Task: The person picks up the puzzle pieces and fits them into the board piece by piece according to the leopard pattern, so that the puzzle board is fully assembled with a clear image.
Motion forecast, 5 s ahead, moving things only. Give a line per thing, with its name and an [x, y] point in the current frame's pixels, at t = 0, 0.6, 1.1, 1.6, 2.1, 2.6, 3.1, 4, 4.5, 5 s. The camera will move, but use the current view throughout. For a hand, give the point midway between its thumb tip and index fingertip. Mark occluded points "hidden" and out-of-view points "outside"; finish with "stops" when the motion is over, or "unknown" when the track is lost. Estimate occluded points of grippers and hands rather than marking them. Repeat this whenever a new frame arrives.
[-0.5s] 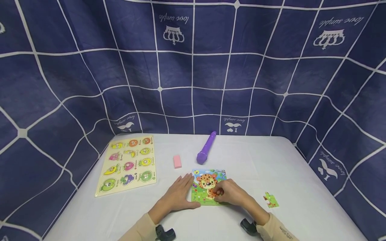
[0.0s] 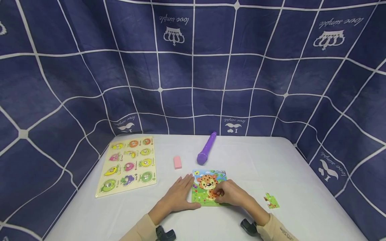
right hand: [212, 201] [213, 201] [214, 201] [230, 204] [256, 202] [272, 205] [272, 206] [273, 208] [273, 207] [271, 203]

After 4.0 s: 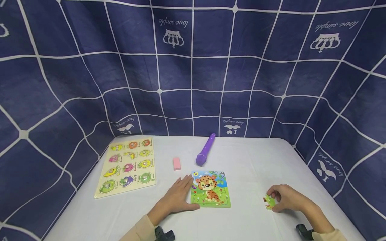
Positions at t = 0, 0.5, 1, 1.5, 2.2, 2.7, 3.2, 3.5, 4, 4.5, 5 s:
green jigsaw piece with leopard tail: [270, 202] [271, 201] [269, 199] [268, 197] [254, 193] [240, 191] [225, 193] stops
right hand: [272, 208] [271, 207] [270, 203] [267, 203] [253, 197] [239, 195] [225, 198] [221, 200] stops

